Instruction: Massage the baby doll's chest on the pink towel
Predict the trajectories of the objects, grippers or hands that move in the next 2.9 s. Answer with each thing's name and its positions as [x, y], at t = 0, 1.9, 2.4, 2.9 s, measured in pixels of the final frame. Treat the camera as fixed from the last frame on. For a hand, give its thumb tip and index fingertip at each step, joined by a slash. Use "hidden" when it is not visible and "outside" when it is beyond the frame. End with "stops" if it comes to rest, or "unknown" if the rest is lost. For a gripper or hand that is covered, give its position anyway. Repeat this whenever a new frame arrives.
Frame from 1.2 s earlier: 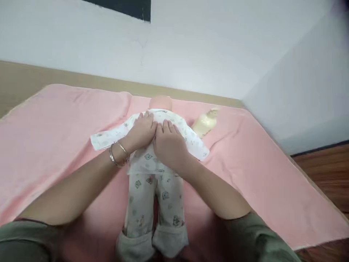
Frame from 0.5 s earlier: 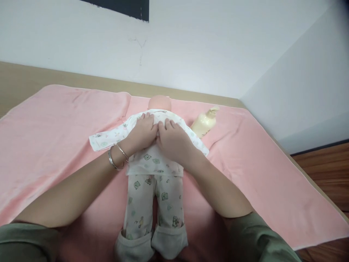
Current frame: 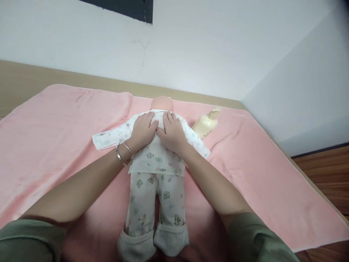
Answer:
left hand: [156, 121]/[156, 115] [156, 120]/[159, 119] [155, 120]/[157, 116] [173, 116]/[172, 104]
right hand: [159, 127]/[164, 114] [160, 131]/[156, 117] [156, 136]/[154, 119] [192, 112]/[184, 85]

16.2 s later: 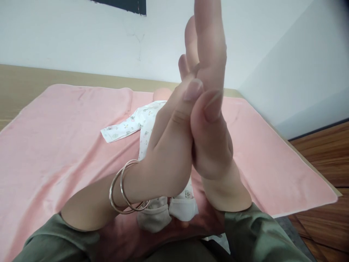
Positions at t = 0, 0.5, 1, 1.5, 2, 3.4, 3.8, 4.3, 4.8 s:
baby doll in white patterned pajamas: [150, 142] [150, 142] [150, 142] [150, 142] [163, 146] stops
left hand: [175, 82]/[217, 139] [104, 21]/[133, 7] [181, 87]/[202, 77] [158, 70]/[171, 67] [158, 97]/[162, 106] [155, 113]/[158, 107] [155, 113]/[158, 108] [161, 116]/[159, 110] [159, 112]/[159, 113]

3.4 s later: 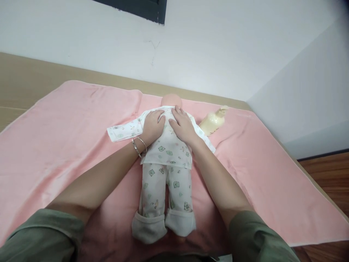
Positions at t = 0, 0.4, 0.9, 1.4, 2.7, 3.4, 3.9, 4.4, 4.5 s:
left hand: [162, 117]/[165, 112] [162, 117]/[165, 112] [168, 121]/[167, 114] [166, 117]/[166, 117] [172, 123]/[174, 121] [165, 117]/[166, 111] [165, 116]/[166, 111] [170, 123]/[172, 118] [169, 122]/[171, 117]
right hand: [170, 120]/[170, 110] [166, 126]/[168, 113] [172, 118]/[175, 110] [172, 120]/[172, 120] [175, 117]/[175, 114] [169, 121]/[166, 112] [169, 121]/[165, 112] [174, 117]/[174, 110] [174, 118]/[174, 112]

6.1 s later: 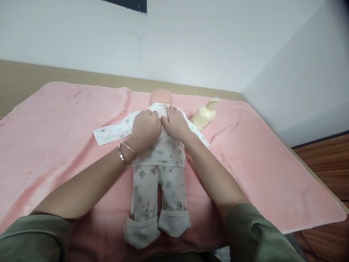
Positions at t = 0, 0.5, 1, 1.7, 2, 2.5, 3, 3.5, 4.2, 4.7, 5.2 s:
left hand: [157, 120]/[156, 122] [158, 117]/[157, 119] [158, 115]/[156, 115] [158, 122]/[155, 124] [156, 120]/[156, 124] [160, 116]/[155, 118] [160, 121]/[156, 126] [155, 116]/[155, 120] [157, 114]/[156, 122] [156, 113]/[155, 116] [154, 114]/[153, 110]
right hand: [163, 116]/[165, 110] [165, 118]/[165, 123] [163, 116]/[164, 109] [163, 116]/[164, 110] [163, 116]/[165, 118] [165, 118]/[166, 127] [165, 114]/[166, 114] [162, 119]/[163, 125] [162, 117]/[165, 124] [160, 117]/[165, 108] [160, 117]/[165, 108]

